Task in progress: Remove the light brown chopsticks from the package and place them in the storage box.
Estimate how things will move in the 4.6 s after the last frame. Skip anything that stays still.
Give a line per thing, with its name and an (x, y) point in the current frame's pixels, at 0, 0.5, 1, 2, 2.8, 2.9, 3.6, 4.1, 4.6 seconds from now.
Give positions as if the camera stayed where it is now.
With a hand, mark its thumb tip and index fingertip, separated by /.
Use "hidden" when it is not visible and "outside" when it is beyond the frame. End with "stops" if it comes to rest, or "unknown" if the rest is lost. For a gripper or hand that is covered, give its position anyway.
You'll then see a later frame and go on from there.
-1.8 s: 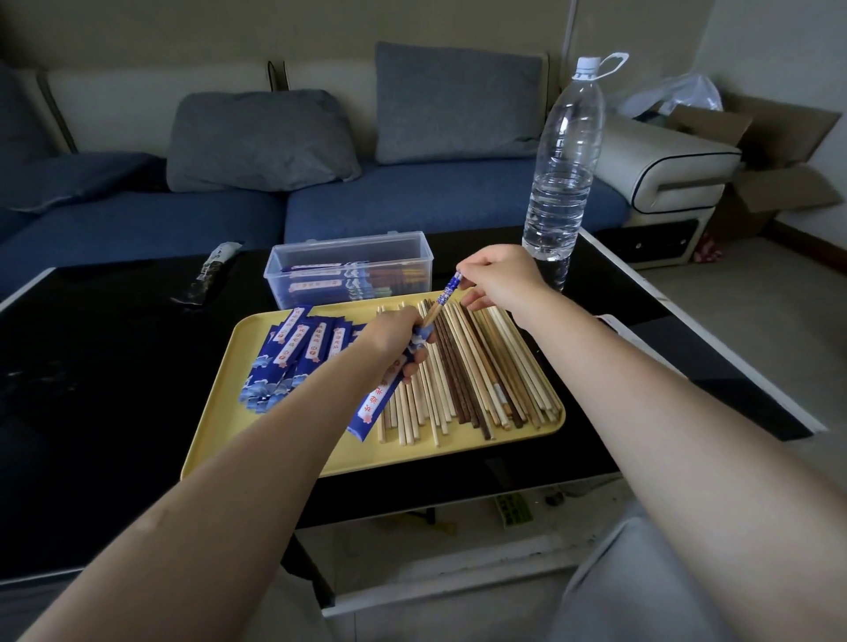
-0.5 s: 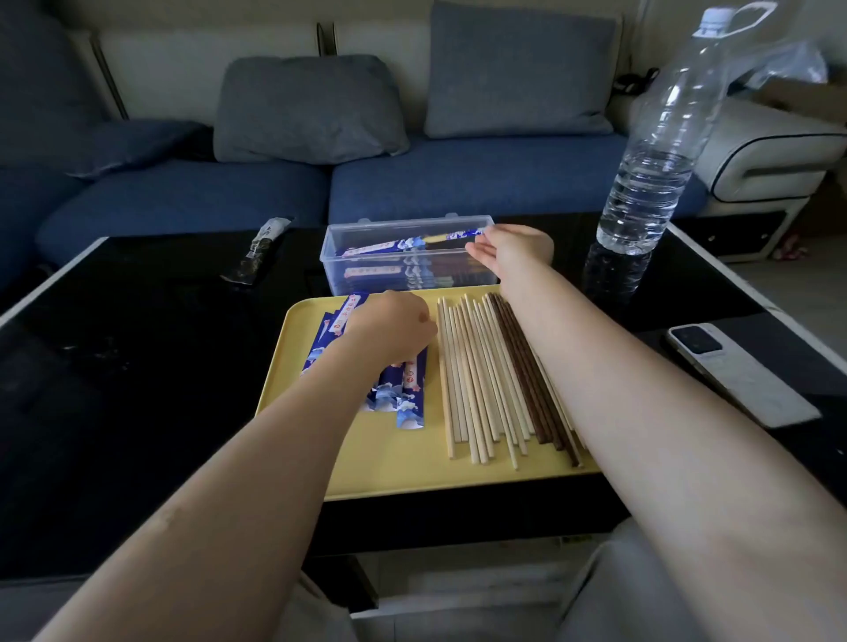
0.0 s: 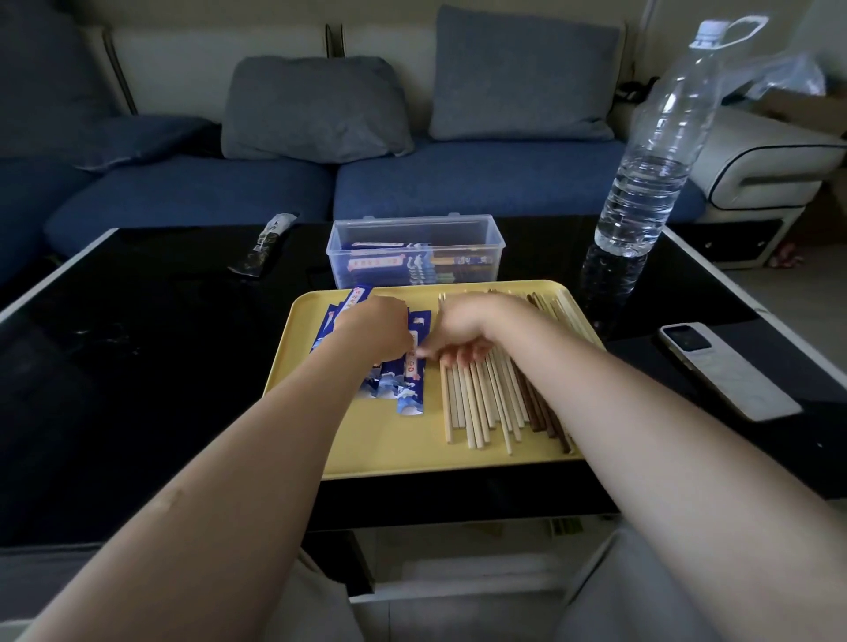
blue chopstick sleeve: (414, 365) (409, 364) (448, 308) (421, 309) (396, 372) (396, 372) (378, 335) (401, 368) (407, 368)
light brown chopstick: (445, 377) (445, 377) (445, 377) (445, 377) (445, 377) (445, 377) (503, 293) (545, 233) (540, 248)
left hand: (401, 333)/(394, 331) (392, 343)/(391, 358) (426, 333)/(421, 281) (418, 330)/(413, 333) (413, 368)/(416, 382) (417, 351)/(418, 365) (379, 295)/(384, 303) (437, 327)/(442, 344) (445, 332)/(447, 342)
right hand: (421, 352)/(438, 358) (410, 370)/(422, 371) (456, 324)/(451, 326) (449, 385)/(424, 385) (444, 379)/(429, 394) (436, 379)/(421, 396) (436, 339)/(419, 327) (573, 208)/(577, 205) (567, 223)/(567, 224)

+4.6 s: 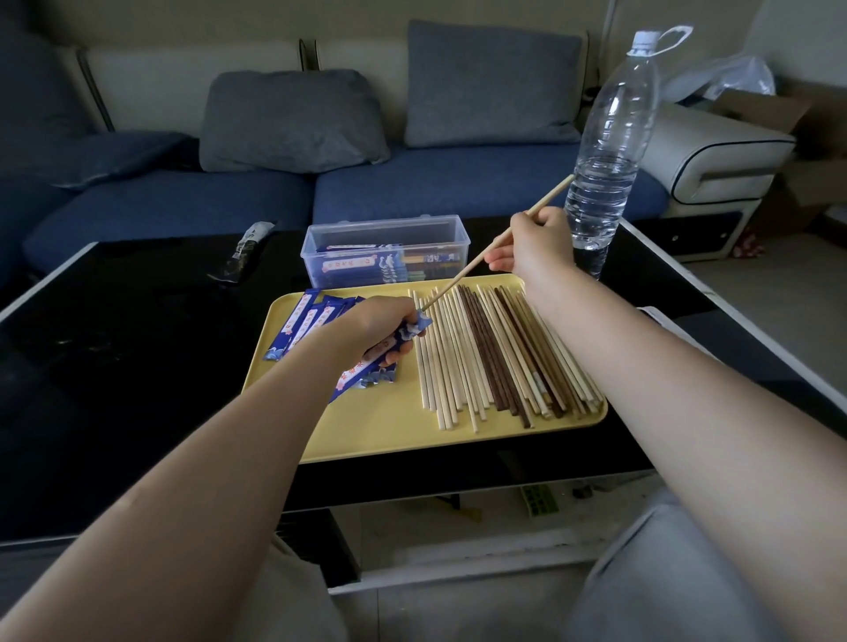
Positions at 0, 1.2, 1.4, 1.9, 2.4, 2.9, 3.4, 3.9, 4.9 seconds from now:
blue chopstick sleeve: (377, 357) (390, 378) (390, 378) (393, 379) (403, 367) (391, 366) (395, 361) (402, 352) (393, 350)
light brown chopstick: (498, 242) (406, 320) (406, 320) (406, 321) (410, 314) (426, 307) (437, 303) (432, 299) (423, 301)
light brown chopstick: hidden hidden hidden (447, 382) (446, 256) (497, 234) (496, 251) (441, 288) (428, 301)
left hand: (411, 323)/(414, 332) (410, 331)/(396, 336) (408, 330)/(394, 336) (410, 328)/(395, 337) (416, 329)/(411, 330) (422, 325)/(422, 329) (429, 323)/(428, 325) (434, 307)/(440, 303) (426, 290)/(429, 307)
right hand: (519, 218)/(520, 219) (425, 356)/(450, 357) (417, 365)/(447, 360) (411, 366)/(435, 355) (445, 268)/(444, 260) (505, 219)/(485, 233) (499, 242)/(488, 250) (440, 284)/(433, 289) (431, 284)/(430, 291)

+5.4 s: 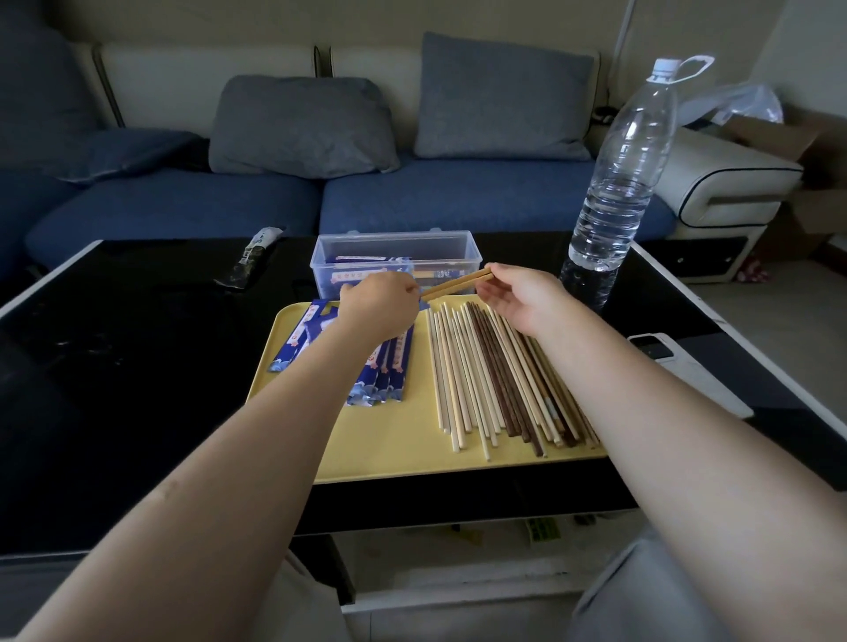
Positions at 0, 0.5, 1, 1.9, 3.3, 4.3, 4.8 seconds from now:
blue chopstick sleeve: (373, 307) (389, 250) (369, 256) stops
light brown chopstick: (426, 291) (432, 246) (412, 253) stops
light brown chopstick: (429, 295) (432, 249) (412, 256) stops
blue chopstick sleeve: (398, 359) (398, 359) (398, 359) (394, 359) (398, 337) (399, 359) (399, 359)
left hand: (408, 301)/(408, 297) (381, 291)/(373, 243) (381, 307)/(374, 270) (376, 353)/(377, 344) (405, 345)/(391, 328) (427, 356)/(414, 366) (428, 353)/(417, 367)
right hand: (487, 268)/(482, 270) (487, 236)/(485, 243) (459, 251)/(457, 245) (393, 368)/(399, 373) (449, 376)/(463, 382) (430, 373)/(446, 380) (435, 371)/(448, 375)

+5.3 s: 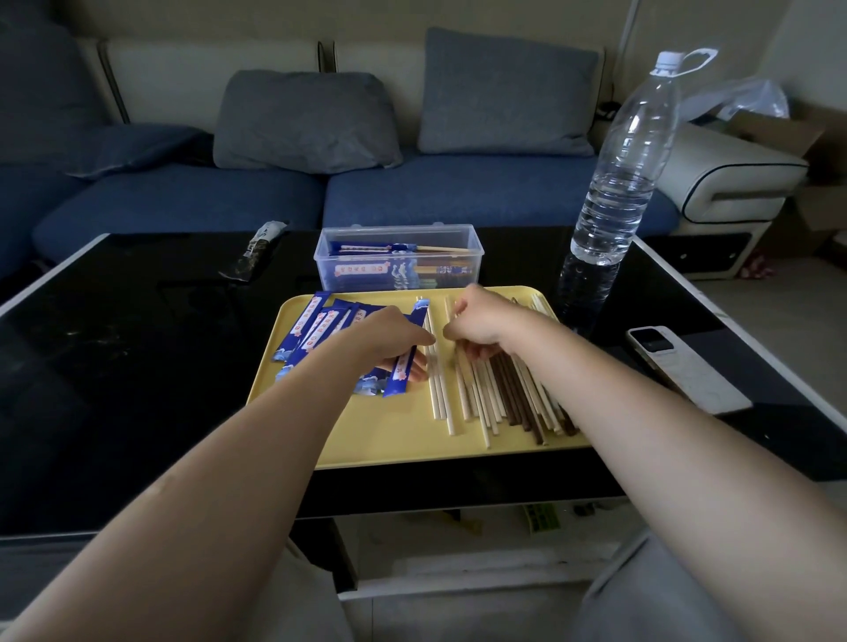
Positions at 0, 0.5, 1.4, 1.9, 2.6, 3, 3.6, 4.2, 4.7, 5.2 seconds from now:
blue chopstick sleeve: (405, 347) (399, 328) (408, 345) (401, 341) (392, 345) (391, 345) (386, 342) (401, 334) (403, 342) (405, 347)
light brown chopstick: (457, 344) (471, 244) (491, 258) (441, 305) (424, 314) (425, 312) (421, 301) (435, 304) (438, 309) (439, 312)
light brown chopstick: hidden (460, 363) (460, 363) (460, 363) (452, 368) (450, 357) (479, 228) (519, 253) (500, 265) (484, 276)
left hand: (431, 341)/(419, 350) (437, 309)/(412, 331) (435, 289)/(454, 333) (424, 298)/(424, 326) (407, 305)/(408, 332) (411, 298)/(404, 326) (404, 293)/(402, 321) (415, 298)/(420, 334) (425, 300)/(429, 334) (430, 304)/(437, 337)
right hand: (447, 331)/(450, 324) (471, 252)/(465, 254) (484, 253)/(479, 256) (474, 269)/(468, 281) (451, 358)/(454, 352) (435, 339)/(449, 339) (470, 244)/(464, 254) (525, 241)/(514, 248) (500, 257)/(497, 265) (485, 259)/(479, 268)

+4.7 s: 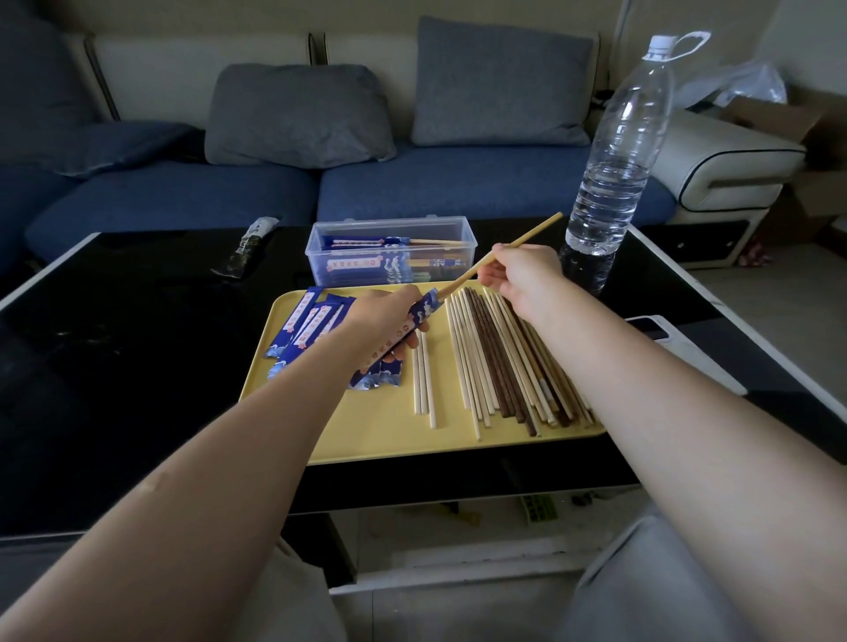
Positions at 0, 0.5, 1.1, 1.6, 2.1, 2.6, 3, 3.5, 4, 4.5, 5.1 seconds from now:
blue chopstick sleeve: (396, 336) (399, 341) (400, 341) (391, 340) (369, 319) (382, 240) (367, 242) stops
light brown chopstick: (430, 302) (431, 305) (436, 298) (430, 298) (414, 291) (427, 235) (406, 235) (410, 242) stops
light brown chopstick: (492, 257) (476, 268) (441, 297) (435, 300) (417, 295) (427, 240) (406, 238) (410, 248) stops
blue chopstick sleeve: hidden hidden hidden hidden (392, 347) (392, 347) (392, 347) (392, 347) (395, 342) (407, 292) (382, 325)
left hand: (417, 294)/(422, 327) (422, 297)/(430, 331) (436, 299)/(431, 321) (427, 299)/(427, 321) (397, 294)/(393, 286) (402, 292)/(385, 270) (394, 307)/(384, 277) (372, 325)/(362, 305) (371, 329)/(337, 309) (428, 312)/(418, 267) (411, 331)/(385, 321)
right hand: (493, 249)/(489, 256) (477, 251)/(471, 260) (436, 279)/(433, 286) (456, 262)/(454, 270) (465, 260)/(466, 260) (479, 230)/(481, 233) (451, 234)/(453, 231) (389, 350)/(412, 352) (389, 353)/(402, 356) (415, 286)/(417, 294) (416, 370)/(442, 377)

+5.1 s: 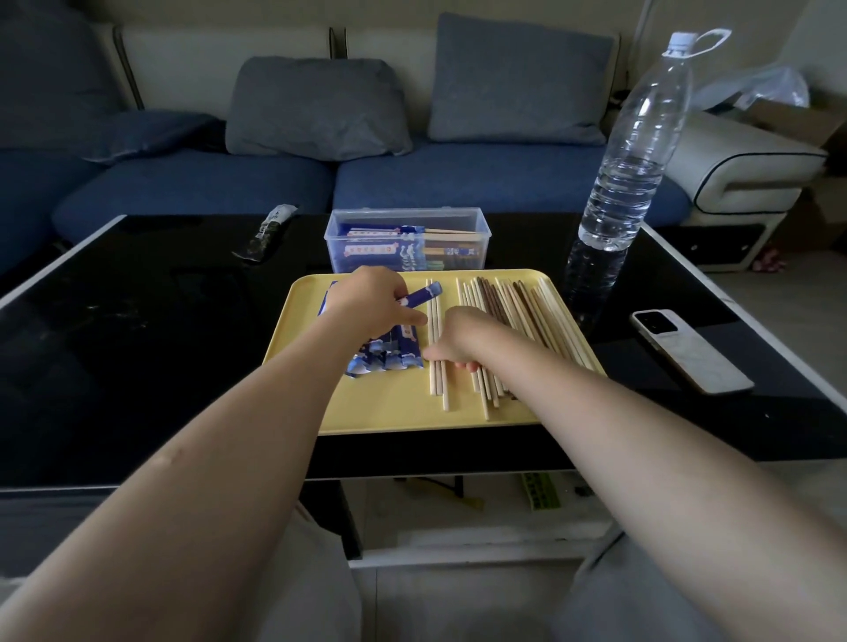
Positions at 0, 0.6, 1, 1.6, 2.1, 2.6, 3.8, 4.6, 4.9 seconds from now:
blue chopstick sleeve: (397, 307) (406, 315) (404, 306) (408, 308) (401, 307) (411, 298) (409, 341) (427, 351) (416, 358)
pale wooden chopstick: (434, 342) (450, 342) (466, 293) (516, 236) (519, 264) (483, 263) (435, 290) (434, 299) (436, 307)
pale wooden chopstick: hidden hidden (449, 340) (449, 340) (449, 340) (449, 340) hidden (485, 219) (503, 246)
left hand: (424, 314)/(400, 304) (439, 315)/(401, 326) (418, 310)/(406, 298) (437, 303)/(416, 305) (417, 302)/(406, 303) (449, 275)/(447, 295) (433, 296)/(410, 304) (434, 315)/(433, 320) (434, 320)/(429, 322)
right hand: (428, 352)/(454, 359) (448, 343)/(461, 340) (461, 288)/(453, 290) (528, 226)/(513, 226) (525, 254)/(523, 260) (495, 247)/(491, 252) (447, 337)/(454, 328) (473, 220)/(473, 219) (517, 223)/(505, 221)

